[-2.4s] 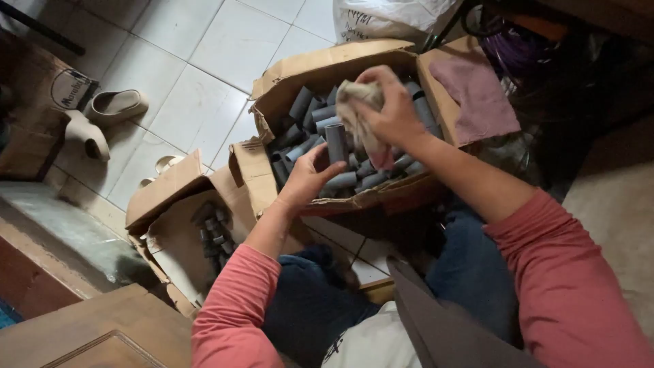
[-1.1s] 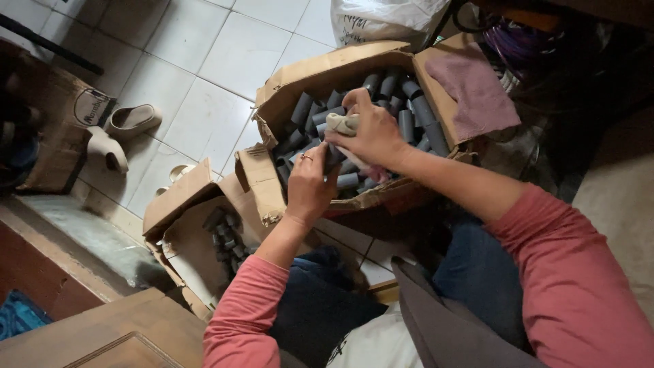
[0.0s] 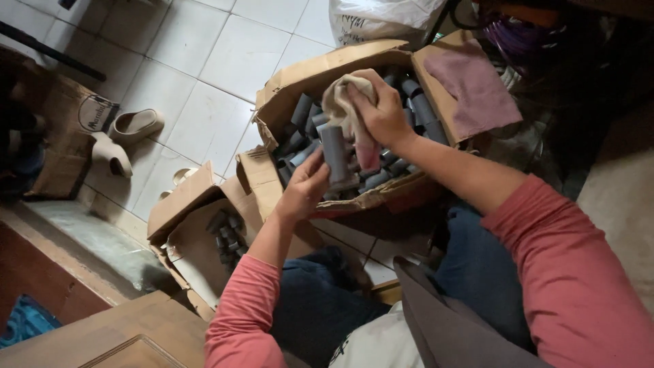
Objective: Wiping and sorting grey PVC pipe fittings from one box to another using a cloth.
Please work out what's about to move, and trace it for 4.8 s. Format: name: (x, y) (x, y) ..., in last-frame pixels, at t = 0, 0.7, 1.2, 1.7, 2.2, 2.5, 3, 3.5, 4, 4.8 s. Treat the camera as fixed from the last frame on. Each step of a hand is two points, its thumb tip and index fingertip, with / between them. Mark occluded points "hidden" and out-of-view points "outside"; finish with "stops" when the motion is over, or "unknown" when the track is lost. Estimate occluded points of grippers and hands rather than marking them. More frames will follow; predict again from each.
grey PVC tee fitting: hidden hidden hidden hidden hidden (409, 92) (334, 142) (340, 150) (337, 177) (336, 150)
left hand: (332, 166)/(334, 140) (332, 164)/(325, 139) (323, 156)/(313, 135) (337, 167)/(321, 137) (330, 171)/(319, 144) (329, 169)/(323, 147) (339, 162)/(333, 134) (336, 176)/(336, 143) (354, 185)/(346, 154) (334, 160)/(337, 143)
right hand: (350, 90)/(344, 77) (344, 107)/(345, 91) (369, 95)/(375, 86) (394, 141)/(392, 131) (397, 136)/(397, 125) (395, 127)/(394, 117) (348, 123)/(342, 104) (367, 70)/(370, 63) (322, 151)/(325, 137) (340, 99)/(348, 90)

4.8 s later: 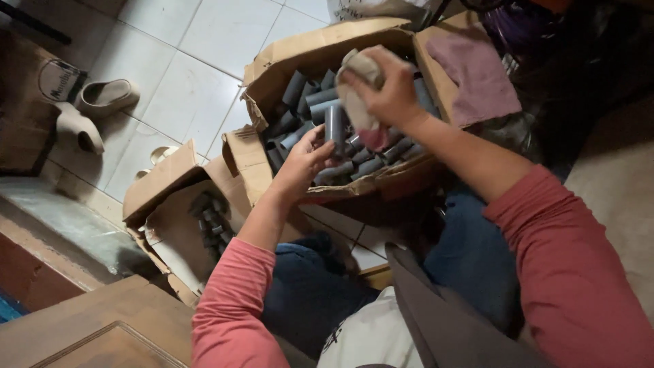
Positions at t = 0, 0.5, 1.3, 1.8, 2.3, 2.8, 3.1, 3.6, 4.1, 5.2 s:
grey PVC tee fitting: hidden hidden hidden hidden hidden hidden hidden (324, 139) (332, 145) (343, 162)
left hand: (333, 142)/(335, 124) (237, 121)/(253, 127) (234, 126)/(248, 128) (232, 129)/(245, 130) (234, 128)/(248, 129) (244, 130)/(255, 132) (274, 128)/(281, 129) (327, 145)/(318, 112) (326, 159)/(325, 120) (345, 166)/(347, 133)
right hand: (343, 75)/(353, 64) (327, 164)/(321, 148) (368, 116)/(366, 113) (290, 172)/(294, 169) (349, 127)/(353, 131) (311, 174)/(314, 175) (322, 182)/(305, 163) (331, 93)/(335, 70) (348, 63)/(349, 55) (339, 114)/(341, 93)

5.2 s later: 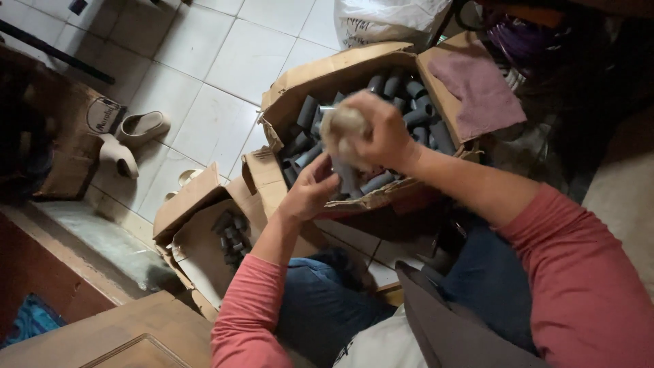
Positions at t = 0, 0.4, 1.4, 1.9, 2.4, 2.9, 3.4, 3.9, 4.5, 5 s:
grey PVC tee fitting: (345, 174) (334, 164) (308, 144) (325, 153) hidden hidden hidden hidden hidden hidden
grey PVC tee fitting: hidden hidden hidden hidden hidden hidden (305, 167) hidden hidden (341, 161)
left hand: (347, 178)/(348, 146) (340, 163)/(345, 157) (313, 146)/(317, 131) (336, 160)/(324, 139) (291, 162)/(271, 142) (267, 157)/(249, 141) (326, 174)/(314, 144) (322, 147)/(324, 129) (314, 148)/(324, 134) (324, 161)/(339, 142)
right hand: (340, 129)/(340, 111) (319, 167)/(319, 137) (333, 127)/(344, 113) (340, 135)/(339, 117) (351, 161)/(350, 143) (306, 182)/(303, 170) (337, 157)/(311, 133) (307, 191)/(297, 162) (320, 159)/(321, 123) (353, 93)/(357, 97)

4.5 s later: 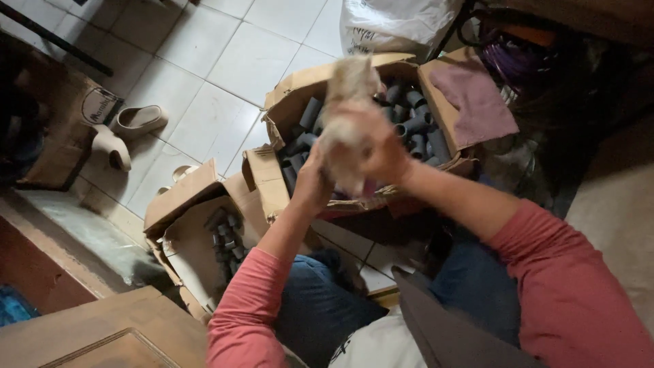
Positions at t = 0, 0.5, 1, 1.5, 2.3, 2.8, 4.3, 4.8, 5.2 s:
grey PVC tee fitting: hidden (346, 156) (343, 170) (339, 165) (332, 157) (376, 150) (376, 150) hidden hidden
grey PVC tee fitting: hidden hidden hidden hidden hidden (303, 166) (341, 154) (330, 150) (330, 163)
left hand: (321, 141)/(330, 129) (330, 154)/(345, 137) (345, 153)/(354, 148) (328, 140)/(344, 150) (313, 136)/(322, 135) (303, 162)/(294, 153) (328, 146)/(338, 133) (315, 140)/(331, 136) (336, 147)/(346, 143)
right hand: (329, 150)/(333, 115) (363, 89)/(366, 95) (351, 111)/(358, 120) (336, 138)/(342, 131) (347, 115)/(350, 97) (397, 81)/(401, 62) (376, 77)/(389, 59) (344, 97)/(348, 90) (320, 141)/(324, 119)

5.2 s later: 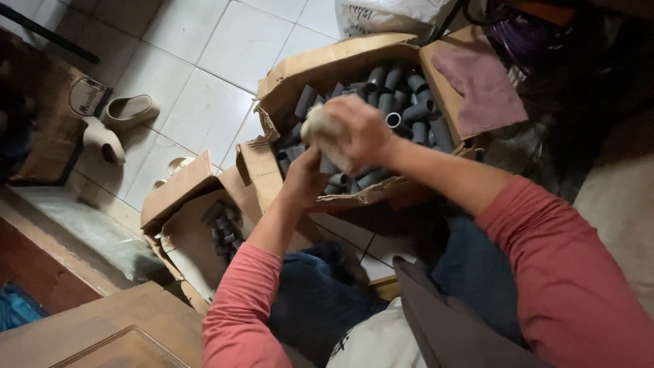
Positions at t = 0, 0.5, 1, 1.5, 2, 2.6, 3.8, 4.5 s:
grey PVC tee fitting: (327, 162) (362, 121) hidden hidden hidden hidden hidden hidden
grey PVC tee fitting: hidden hidden hidden hidden (337, 150) (318, 145) (333, 145) hidden
left hand: (333, 144)/(343, 139) (335, 149)/(320, 117) (292, 140)/(270, 119) (324, 142)/(334, 131) (325, 150)/(335, 136) (314, 144)/(318, 134) (325, 144)/(325, 137) (236, 138)/(219, 131)
right hand: (315, 138)/(318, 115) (387, 56)/(392, 59) (349, 131)/(347, 117) (327, 150)/(321, 135) (373, 77)/(368, 49) (349, 78)/(350, 74) (359, 70)/(362, 64) (294, 182)/(292, 170)

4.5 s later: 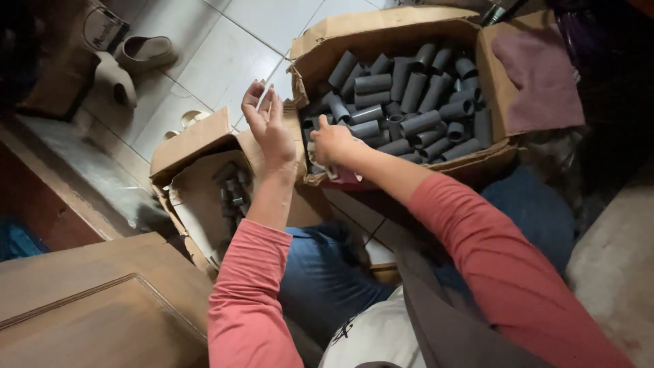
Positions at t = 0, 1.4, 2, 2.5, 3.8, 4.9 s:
left hand: (275, 96)/(257, 86) (283, 101)/(268, 90) (367, 117)/(377, 99) (361, 120)/(378, 106) (353, 101)/(351, 121) (315, 128)/(305, 120)
right hand: (318, 154)/(316, 140) (317, 140)/(317, 131) (358, 143)/(350, 113) (365, 140)/(363, 109) (408, 89)/(403, 62) (336, 130)/(339, 112)

